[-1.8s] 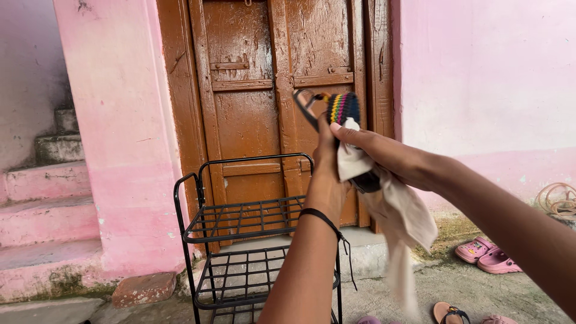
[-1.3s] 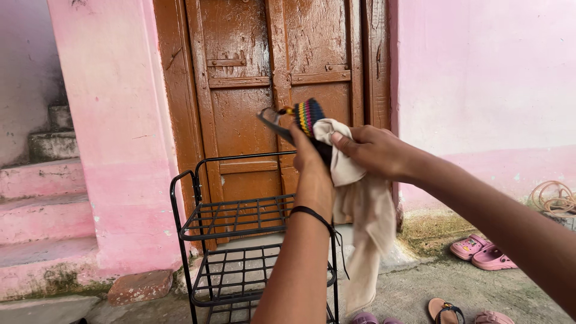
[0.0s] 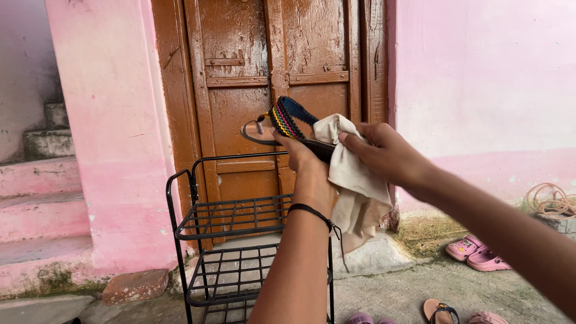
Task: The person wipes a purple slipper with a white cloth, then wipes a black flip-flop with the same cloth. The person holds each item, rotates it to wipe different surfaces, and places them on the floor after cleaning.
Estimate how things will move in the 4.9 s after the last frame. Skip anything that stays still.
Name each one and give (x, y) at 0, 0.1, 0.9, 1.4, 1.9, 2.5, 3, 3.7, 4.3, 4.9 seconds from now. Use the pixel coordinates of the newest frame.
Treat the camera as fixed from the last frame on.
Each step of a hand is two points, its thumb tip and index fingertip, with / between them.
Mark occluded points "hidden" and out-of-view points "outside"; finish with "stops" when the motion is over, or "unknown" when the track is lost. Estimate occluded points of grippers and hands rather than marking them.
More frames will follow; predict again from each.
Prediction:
tan and black sandal with multicolored strap: (299, 136) (299, 131) (308, 120) (312, 135) (311, 131) (304, 125) (301, 131) (310, 130) (307, 132) (353, 144)
white cloth: (355, 178) (357, 176) (365, 173) (372, 165) (353, 163) (339, 162) (336, 154) (341, 148) (338, 164) (395, 162)
left hand: (273, 134)/(307, 134) (275, 131)/(311, 132) (320, 120)/(305, 125) (312, 130)/(318, 132) (305, 130)/(306, 132) (307, 129)/(310, 130) (294, 131)/(300, 133) (307, 125)/(313, 128) (311, 137)/(318, 139) (348, 148)/(347, 156)
right hand: (343, 137)/(342, 155) (346, 138)/(340, 141) (356, 129)/(356, 135) (395, 107)/(380, 115) (344, 126)/(343, 125) (325, 113)/(317, 109) (336, 115)/(328, 131) (341, 116)/(331, 127) (326, 126)/(323, 127) (390, 107)/(383, 123)

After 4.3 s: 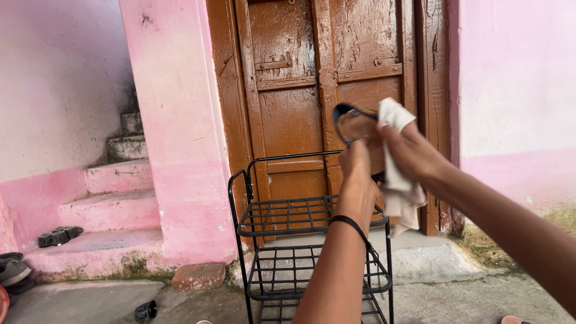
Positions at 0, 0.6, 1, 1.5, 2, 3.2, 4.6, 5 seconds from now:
tan and black sandal with multicolored strap: (363, 134) (415, 145) (426, 170) (389, 151) (398, 154) (402, 155) stops
white cloth: (398, 167) (462, 164) (476, 147) (436, 172) (441, 182) (459, 174) (439, 176) (462, 132)
left hand: (367, 140)/(374, 140) (410, 150)/(407, 158) (433, 167)/(424, 145) (383, 144)/(381, 135) (392, 142)/(392, 142) (399, 141)/(399, 143) (395, 144)/(391, 138) (391, 148)/(390, 134)
right hand: (384, 128)/(380, 129) (457, 105)/(448, 122) (468, 111)/(460, 118) (430, 143)/(416, 145) (431, 149)/(420, 141) (434, 126)/(440, 110) (435, 144)/(427, 129) (454, 92)/(459, 84)

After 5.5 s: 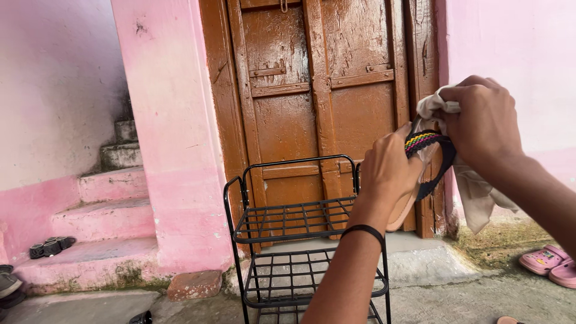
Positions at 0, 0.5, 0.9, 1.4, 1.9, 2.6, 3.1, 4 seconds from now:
tan and black sandal with multicolored strap: (420, 167) (415, 168) (413, 167) (419, 155) (420, 141) (411, 145) (431, 172) (395, 139)
white cloth: (466, 171) (460, 189) (451, 170) (449, 120) (468, 151) (447, 131) (482, 117) (421, 104)
left hand: (407, 160)/(406, 126) (409, 162)/(400, 124) (402, 164)/(392, 135) (407, 155)/(401, 110) (401, 143)/(400, 101) (399, 135)/(396, 128) (421, 159)/(419, 151) (376, 127)/(370, 123)
right hand: (444, 110)/(439, 97) (434, 133)/(425, 121) (433, 125)/(434, 123) (430, 100)/(435, 88) (464, 115)/(475, 115) (451, 86)/(435, 95) (504, 73)/(481, 86) (430, 95)/(418, 104)

